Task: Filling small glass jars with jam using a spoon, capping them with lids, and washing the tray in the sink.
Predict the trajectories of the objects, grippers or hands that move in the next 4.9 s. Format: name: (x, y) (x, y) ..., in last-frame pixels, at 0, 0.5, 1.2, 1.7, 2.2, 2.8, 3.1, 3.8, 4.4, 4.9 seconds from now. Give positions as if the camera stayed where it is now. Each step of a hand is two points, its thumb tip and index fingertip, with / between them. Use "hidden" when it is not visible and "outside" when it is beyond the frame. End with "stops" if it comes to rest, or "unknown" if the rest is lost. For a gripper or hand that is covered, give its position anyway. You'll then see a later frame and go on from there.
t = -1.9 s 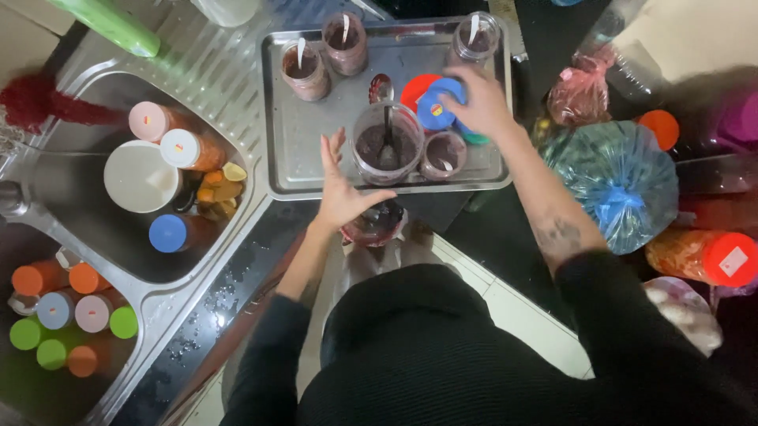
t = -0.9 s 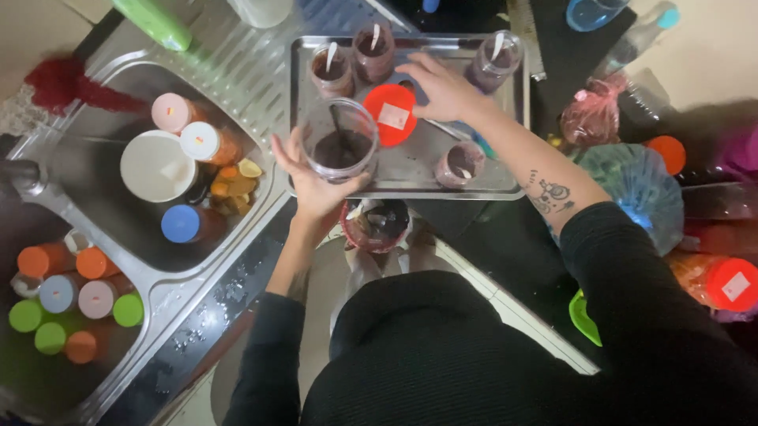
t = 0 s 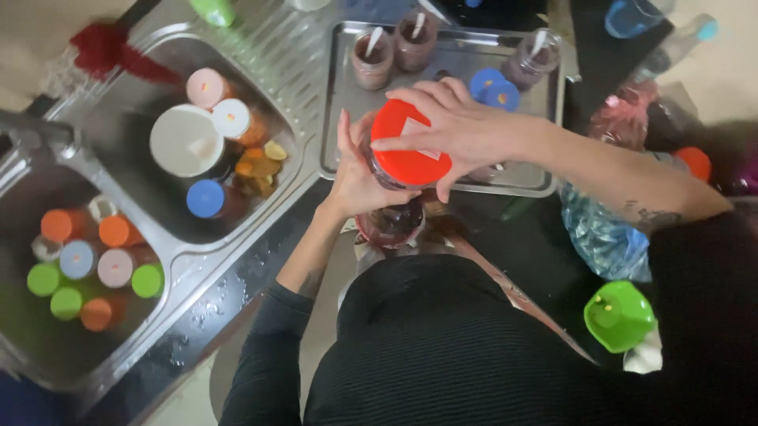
large clear plastic jam jar: (391, 160) (461, 138) (541, 48) hidden hidden hidden hidden outside stops
large red lid with label: (411, 143) (507, 119) (590, 22) hidden hidden hidden hidden outside stops
small glass jam jar: (490, 158) (490, 158) (490, 158) (490, 158) (490, 158) (489, 146) (476, 136) (410, 142) (386, 131) (291, 167)
small blue lid: (525, 128) (525, 128) (525, 128) (525, 128) (525, 128) (522, 129) (520, 109) (431, 127) (397, 112) (294, 158)
left hand: (418, 192)/(342, 111) (485, 179)/(424, 81) (594, 84)/outside (442, 57)/(372, 7) (486, 184)/(451, 139) (501, 168)/(454, 108) (490, 162)/(433, 80) (430, 172)/(352, 68) (401, 154)/(342, 89) (323, 180)/(260, 144)
right hand: (446, 203)/(381, 145) (498, 183)/(511, 60) (564, 89)/outside unknown

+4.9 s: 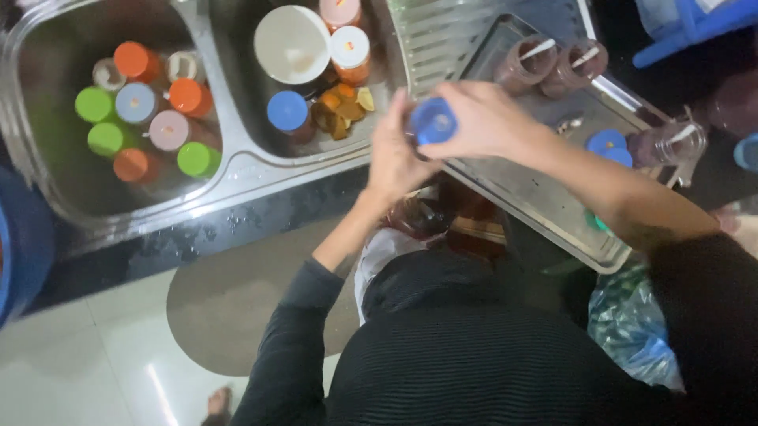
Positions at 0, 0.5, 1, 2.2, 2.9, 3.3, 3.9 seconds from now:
small glass jam jar: (420, 128) (350, 114) hidden (352, 133) stops
small glass jam jar: (525, 64) (525, 64) (525, 64) (493, 77) (320, 79) (321, 105) (322, 110)
small blue lid: (434, 122) (355, 109) hidden (356, 128) stops
small blue lid: (616, 160) (617, 159) hidden (511, 62) (325, 67) (327, 93) (321, 98)
small blue lid: (605, 144) (605, 144) (605, 144) (605, 144) (605, 144) (605, 144) (625, 94)
left hand: (444, 156)/(414, 92) (371, 133)/(348, 67) (408, 95)/(409, 52) (486, 89)/outside (353, 93)/(304, 38) (343, 111)/(332, 73) (564, 96)/(564, 16)
right hand: (422, 157)/(433, 103) (567, 151)/(584, 147) (586, 160)/(622, 150) (492, 44)/(534, 96) (486, 144)/(484, 138) (639, 185)/(649, 180) (600, 121)/(641, 71)

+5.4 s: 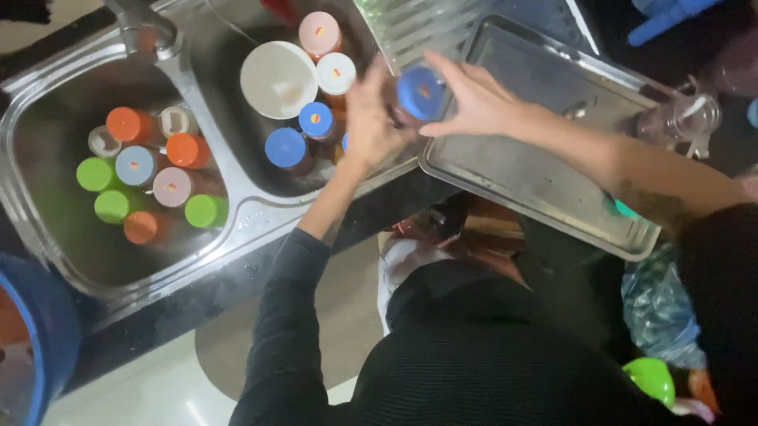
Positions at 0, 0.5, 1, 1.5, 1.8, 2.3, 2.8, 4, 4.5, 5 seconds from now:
small glass jam jar: (406, 104) (362, 107) (370, 116) stops
small clear glass jar: (679, 121) (679, 121) (679, 121) (679, 121) (661, 136) (689, 144) (607, 153) (328, 167) (320, 169) (320, 169)
small blue lid: (420, 92) (368, 94) (370, 106) stops
small teal green lid: (624, 207) (628, 199) (649, 184) (679, 123) (664, 127) (695, 138) (625, 137) (344, 168) (338, 164) (338, 164)
slotted metal ladle: (577, 112) (577, 112) (577, 112) (577, 112) (577, 112) (577, 112) (577, 112) (583, 152) (489, 108) (286, 106)
left hand: (406, 119)/(391, 67) (382, 122)/(350, 67) (398, 139)/(362, 99) (451, 179)/(417, 144) (596, 164)/(593, 119) (683, 173)/(693, 92) (622, 202)/(646, 61) (338, 172)/(308, 137) (307, 229)/(286, 215) (285, 236)/(271, 221)
right hand: (426, 135)/(431, 56) (620, 189)/(637, 179) (646, 196)/(667, 188) (693, 147)/(689, 109) (680, 152)/(687, 116) (692, 163)/(710, 123) (647, 184)/(645, 119) (601, 175)/(615, 177) (488, 124)/(495, 119) (273, 111)/(282, 115)

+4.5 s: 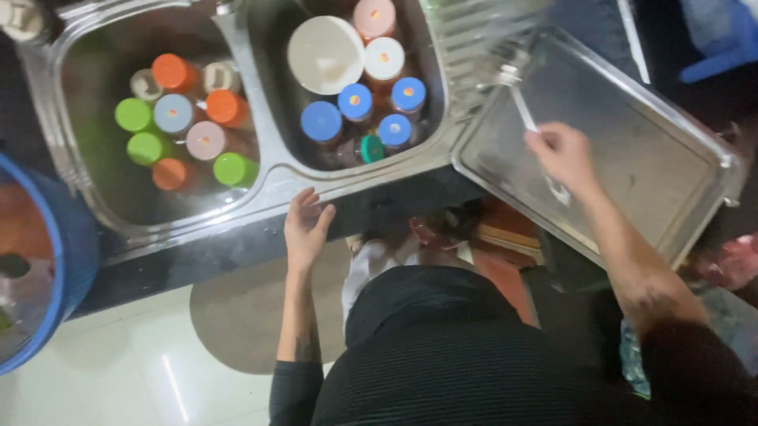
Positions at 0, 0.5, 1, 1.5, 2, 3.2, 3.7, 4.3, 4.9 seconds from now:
slotted metal ladle: (528, 121) (328, 83) (327, 65) stops
rectangular steel tray: (598, 148) (598, 148) (586, 156) (580, 153) (265, 174) (218, 123) (219, 125) (154, 158) (219, 124)
left hand: (332, 206)/(313, 188) (309, 209)/(297, 191) (454, 139)/(436, 125) (493, 152)/(474, 150) (178, 275)/(189, 278) (105, 149)/(119, 159) (107, 162)/(100, 193) (101, 237)/(118, 245) (46, 199)/(73, 204)
right hand: (526, 136)/(533, 133) (315, 85)/(323, 91) (604, 244)/(615, 241) (695, 231)/(692, 247) (347, 106)/(371, 71) outside outside (317, 93)/(340, 89) (355, 74)/(366, 78)

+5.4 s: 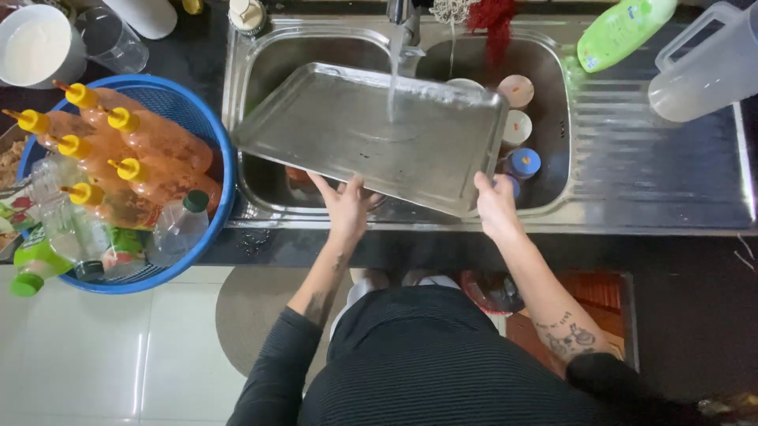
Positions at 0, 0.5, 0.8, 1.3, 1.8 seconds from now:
rectangular steel tray: (379, 136) (385, 151) (369, 151) (390, 153) (379, 171)
left hand: (359, 176)/(308, 174) (313, 160)/(278, 135) (260, 134)/(255, 123) (364, 226)/(316, 213) (278, 228)/(272, 183)
right hand: (474, 165)/(489, 171) (527, 119)/(498, 135) (477, 155)/(465, 146) (420, 228)/(425, 201) (533, 145)/(512, 155)

